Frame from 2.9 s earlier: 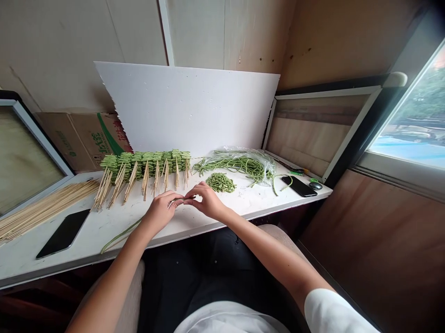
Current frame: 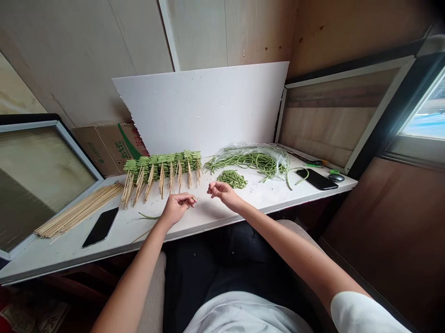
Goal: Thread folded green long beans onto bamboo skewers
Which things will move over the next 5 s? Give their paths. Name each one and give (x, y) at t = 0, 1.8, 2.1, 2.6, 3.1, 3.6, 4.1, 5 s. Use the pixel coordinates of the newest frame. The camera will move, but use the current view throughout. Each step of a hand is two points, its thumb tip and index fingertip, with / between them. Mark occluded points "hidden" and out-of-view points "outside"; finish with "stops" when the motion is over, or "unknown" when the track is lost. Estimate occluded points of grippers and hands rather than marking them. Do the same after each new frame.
curved long green bean: (297, 168) (295, 171) (294, 158) (242, 128) (254, 145) (263, 158) hidden hidden
short green bean piece: (209, 191) (215, 199) stops
right hand: (208, 189)/(208, 193) (288, 180)/(294, 176) (290, 157)/(292, 159) (250, 125)/(251, 130) unknown

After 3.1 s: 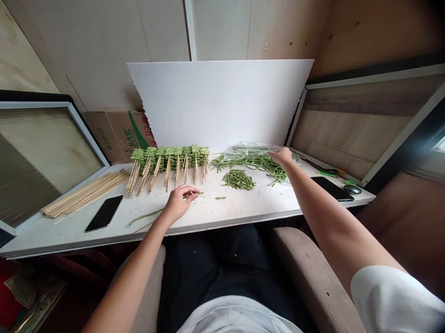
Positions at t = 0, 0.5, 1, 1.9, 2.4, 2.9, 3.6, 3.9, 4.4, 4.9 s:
long green bean: (158, 212) (157, 212) (158, 212) (165, 210) (170, 203) (166, 202) (161, 206) (167, 204) (169, 208) (174, 204)
curved long green bean: (269, 146) (277, 160) hidden hidden hidden hidden hidden hidden hidden hidden
left hand: (198, 194)/(200, 193) (198, 194)/(199, 194) (199, 194)/(200, 194) (204, 195)/(205, 194) (204, 199)/(210, 202) (195, 197)/(202, 201) (191, 191)/(199, 189) (200, 196)/(204, 188) (205, 197)/(208, 195) (202, 203)/(213, 206)

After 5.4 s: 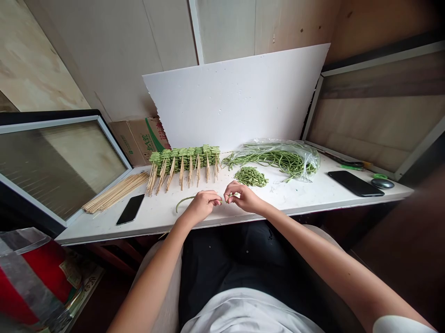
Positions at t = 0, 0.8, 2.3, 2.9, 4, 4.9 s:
long green bean: (190, 198) (174, 200) (191, 193) (195, 192) (190, 192) (183, 196)
left hand: (212, 201)/(219, 206) (201, 201)/(200, 206) (215, 191)/(218, 193) (216, 194)/(222, 201) (219, 194)/(222, 200) (213, 192)/(217, 192)
right hand: (226, 197)/(226, 202) (233, 189)/(233, 190) (222, 194)/(219, 189) (229, 193)/(223, 197) (224, 193)/(223, 197) (234, 189)/(231, 191)

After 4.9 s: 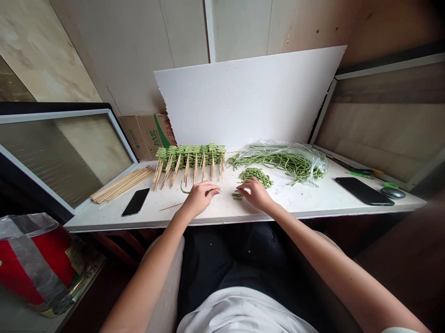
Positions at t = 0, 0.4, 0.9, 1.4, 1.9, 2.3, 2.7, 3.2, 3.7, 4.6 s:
long green bean: (189, 192) (193, 194) (195, 194) (192, 196) (205, 190) (198, 186) (202, 182) (205, 185) (216, 185) (220, 185)
left hand: (219, 191)/(222, 190) (220, 191)/(225, 187) (225, 195)/(228, 187) (225, 198)/(227, 196) (225, 202)/(229, 210) (220, 191)/(222, 191) (221, 188)/(224, 186) (221, 186)/(227, 180) (223, 186)/(226, 184) (225, 185)/(229, 183)
right hand: (239, 189)/(236, 190) (239, 190)/(238, 192) (227, 196)/(225, 194) (227, 198)/(227, 198) (230, 201)/(229, 205) (236, 189)/(236, 190) (239, 186)/(238, 188) (233, 182)/(230, 184) (229, 184)/(226, 182) (231, 182)/(230, 182)

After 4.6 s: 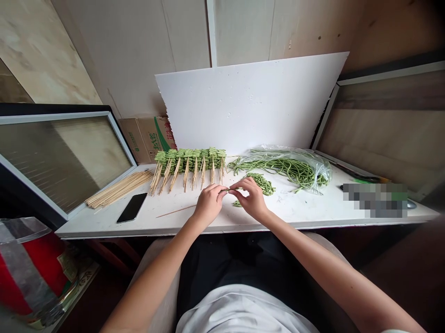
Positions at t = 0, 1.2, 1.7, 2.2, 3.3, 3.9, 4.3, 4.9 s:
left hand: (225, 192)/(229, 189) (223, 192)/(225, 193) (223, 194)/(226, 190) (227, 195)/(227, 186) (219, 195)/(225, 200) (222, 196)/(224, 195) (225, 199)/(226, 193) (227, 197)/(227, 191)
right hand: (232, 189)/(231, 189) (234, 197)/(236, 198) (235, 194)/(239, 200) (226, 199)/(224, 196) (229, 196)/(230, 200) (237, 195)/(237, 199) (237, 193)/(235, 196) (230, 194)/(230, 197)

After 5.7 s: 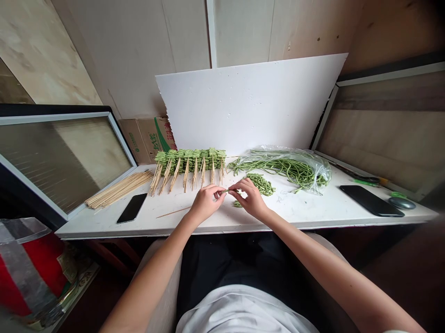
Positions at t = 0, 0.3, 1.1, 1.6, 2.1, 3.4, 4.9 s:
right hand: (231, 192)/(229, 190) (232, 192)/(229, 194) (234, 197)/(235, 198) (226, 203)/(229, 193) (231, 195)/(233, 192) (230, 194)/(227, 197) (229, 191)/(228, 191)

